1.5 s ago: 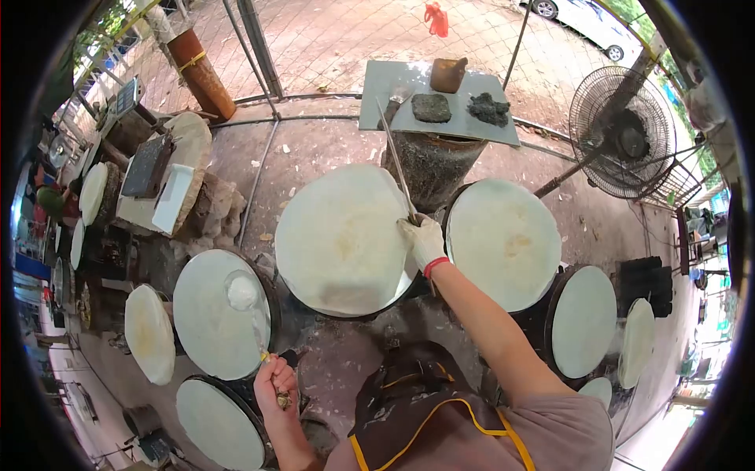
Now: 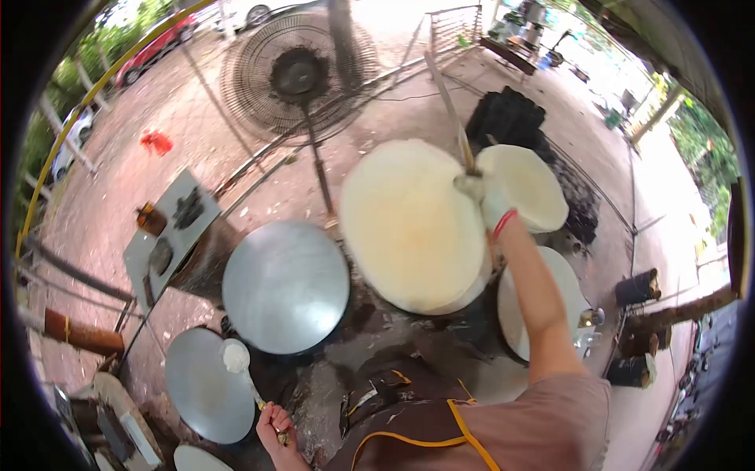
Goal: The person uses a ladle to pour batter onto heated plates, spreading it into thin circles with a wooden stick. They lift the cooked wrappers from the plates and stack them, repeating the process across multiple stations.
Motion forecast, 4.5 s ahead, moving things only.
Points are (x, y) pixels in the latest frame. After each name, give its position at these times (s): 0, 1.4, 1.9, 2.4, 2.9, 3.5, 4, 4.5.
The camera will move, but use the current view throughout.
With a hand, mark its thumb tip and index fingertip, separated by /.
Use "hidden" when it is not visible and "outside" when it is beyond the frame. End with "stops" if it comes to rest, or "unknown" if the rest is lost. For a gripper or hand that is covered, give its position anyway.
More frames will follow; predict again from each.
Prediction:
long-handled metal ladle: (248, 379) (302, 440) outside outside outside outside outside outside
long flat spatula with wooden handle: (460, 132) outside outside outside outside outside outside outside
large round cooked wrapper: (413, 226) (520, 187) stops
left hand: (266, 405)/(269, 411) (335, 468)/(344, 462) outside outside outside outside outside outside
right hand: (457, 181)/(457, 180) (341, 465)/(313, 446) (343, 394)/(353, 390) (328, 327)/(331, 325) (329, 342)/(332, 339) outside outside outside

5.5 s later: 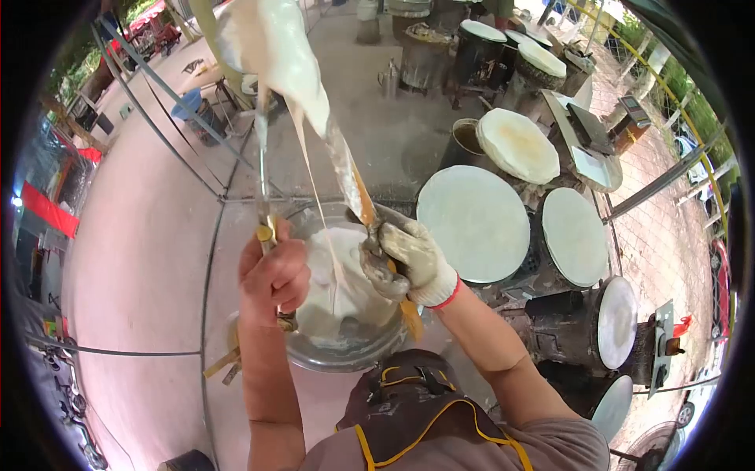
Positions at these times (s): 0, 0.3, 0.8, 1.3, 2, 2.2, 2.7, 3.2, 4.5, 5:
long-handled metal ladle: (262, 147) (376, 273) (609, 389) (638, 431) (626, 419) (629, 413) (635, 401) (636, 390) (626, 380) (603, 402)
long flat spatula with wooden handle: (367, 214) (450, 288) (576, 433) (606, 450) (607, 439) (597, 440) (612, 433) (610, 428) (604, 439) (609, 445)
left hand: (286, 246)/(283, 244) (377, 325)/(371, 324) (593, 400)/(595, 404) (622, 436)/(624, 433) (622, 407)/(623, 405) (624, 400)/(627, 398) (633, 384)/(637, 386) (635, 366)/(640, 373) (611, 393)/(613, 388) (586, 413)/(593, 406)
right hand: (381, 227)/(358, 226) (461, 304)/(450, 294) (570, 449)/(576, 437) (600, 455)/(601, 454) (606, 439)/(601, 438) (598, 439)/(594, 441) (610, 434)/(607, 433) (609, 428)/(606, 430) (603, 446)/(599, 444) (611, 444)/(607, 441)

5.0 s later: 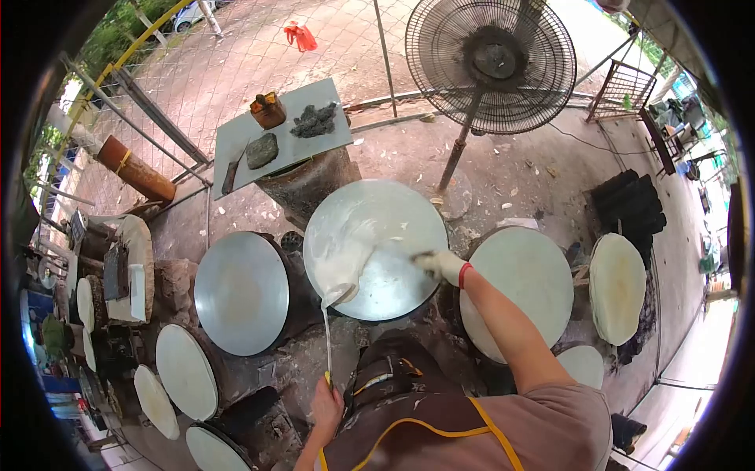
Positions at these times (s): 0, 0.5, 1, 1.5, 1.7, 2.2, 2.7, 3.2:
long-handled metal ladle: (327, 330) (318, 330) (251, 329) (197, 367) (208, 370) (264, 387) (323, 388) (320, 374)
long flat spatula with wooden handle: (419, 259) (405, 291) (312, 330) (353, 330) (345, 338) (406, 334) (417, 350) (414, 324)
left hand: (334, 390)/(323, 377) (322, 388)/(313, 376) (259, 391)/(259, 381) (219, 411)/(219, 404) (227, 416)/(228, 408) (280, 432)/(284, 425) (333, 438)/(337, 428) (320, 426)/(323, 417)
right hand: (416, 261)/(412, 261) (414, 294)/(410, 292) (312, 342)/(312, 337) (344, 337)/(348, 335) (346, 348)/(352, 346) (404, 349)/(407, 345) (426, 363)/(426, 355) (418, 337)/(418, 323)

